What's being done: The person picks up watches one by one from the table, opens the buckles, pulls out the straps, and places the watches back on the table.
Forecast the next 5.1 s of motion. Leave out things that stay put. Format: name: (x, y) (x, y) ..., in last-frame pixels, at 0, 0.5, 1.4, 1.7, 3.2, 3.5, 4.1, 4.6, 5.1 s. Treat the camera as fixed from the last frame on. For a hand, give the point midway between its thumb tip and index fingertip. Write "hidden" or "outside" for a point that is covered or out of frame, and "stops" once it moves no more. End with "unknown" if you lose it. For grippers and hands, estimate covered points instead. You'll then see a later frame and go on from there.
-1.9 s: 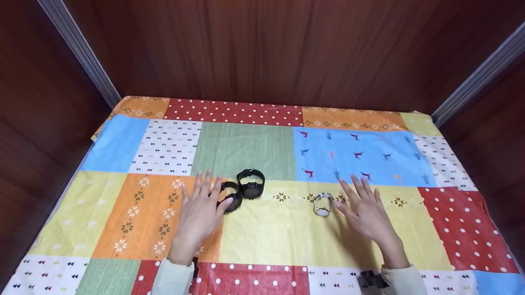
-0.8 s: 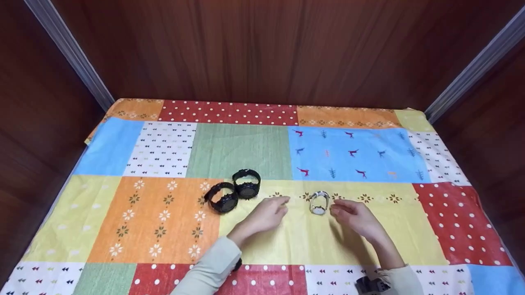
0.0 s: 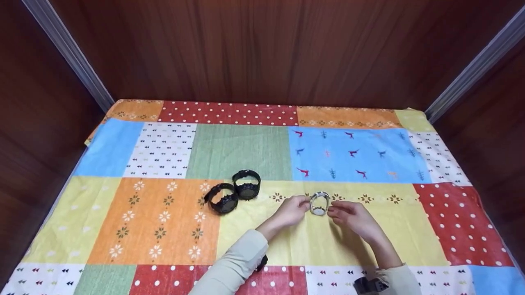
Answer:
white wristwatch: (319, 204) (314, 201) (289, 179) stops
left hand: (315, 199) (311, 198) (286, 179) (281, 173) (286, 168) (287, 171) (290, 168) stops
right hand: (336, 204) (330, 199) (306, 179) (302, 172) (298, 169) (297, 166) stops

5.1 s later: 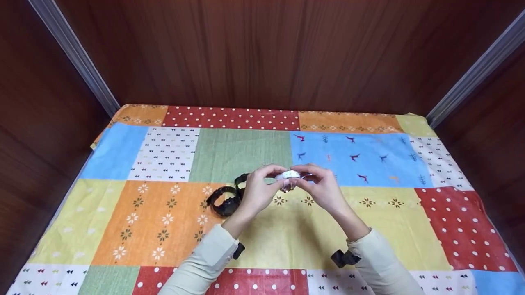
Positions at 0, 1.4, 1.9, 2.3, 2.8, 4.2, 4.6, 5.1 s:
white wristwatch: (287, 179) (289, 182) (290, 183) (290, 183) (287, 187) stops
left hand: (292, 173) (293, 177) (289, 179) (286, 181) (293, 182) stops
right hand: (295, 172) (297, 177) (299, 177) (301, 177) (296, 181) stops

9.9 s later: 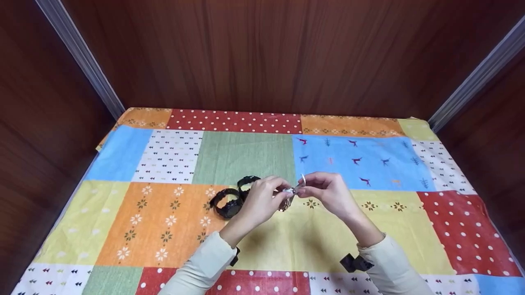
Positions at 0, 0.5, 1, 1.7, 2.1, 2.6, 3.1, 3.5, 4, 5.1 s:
left hand: (296, 188) (296, 188) (295, 186) (297, 188) (298, 188) (293, 188) (292, 191) (293, 190) (291, 184) (284, 177)

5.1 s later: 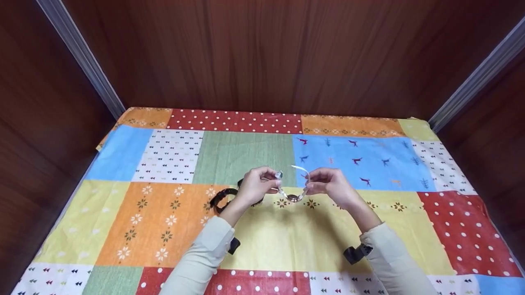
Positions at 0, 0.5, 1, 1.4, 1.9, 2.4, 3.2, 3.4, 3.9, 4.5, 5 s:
white wristwatch: (293, 191) (300, 194) (302, 195) stops
left hand: (284, 177) (293, 180) (297, 183) (297, 184) (295, 183) (293, 177) (275, 173) (266, 172) (248, 172) (239, 175) (239, 175)
right hand: (310, 181) (314, 185) (318, 186) (317, 187) (319, 187) (322, 183) (312, 179) (308, 179) (297, 181) (282, 186) (275, 188)

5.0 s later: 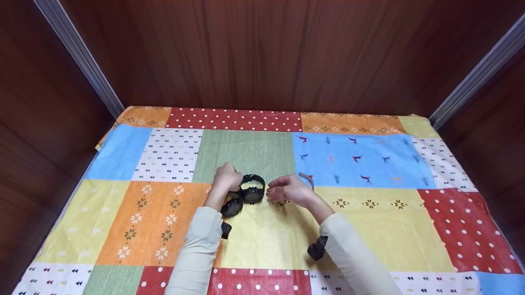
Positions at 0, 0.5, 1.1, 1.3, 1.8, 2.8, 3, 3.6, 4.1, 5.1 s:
black wristwatch: (252, 189) (255, 190) (261, 192) (261, 192) (265, 191) (279, 180) (283, 178) (288, 178) (291, 177) (292, 172)
left hand: (239, 173) (241, 175) (247, 179) (247, 179) (254, 181) (269, 171) (272, 172) (278, 171) (282, 168) (281, 167)
right hand: (275, 186) (274, 185) (281, 186) (281, 188) (284, 187) (301, 177) (303, 176) (308, 174) (311, 173) (313, 170)

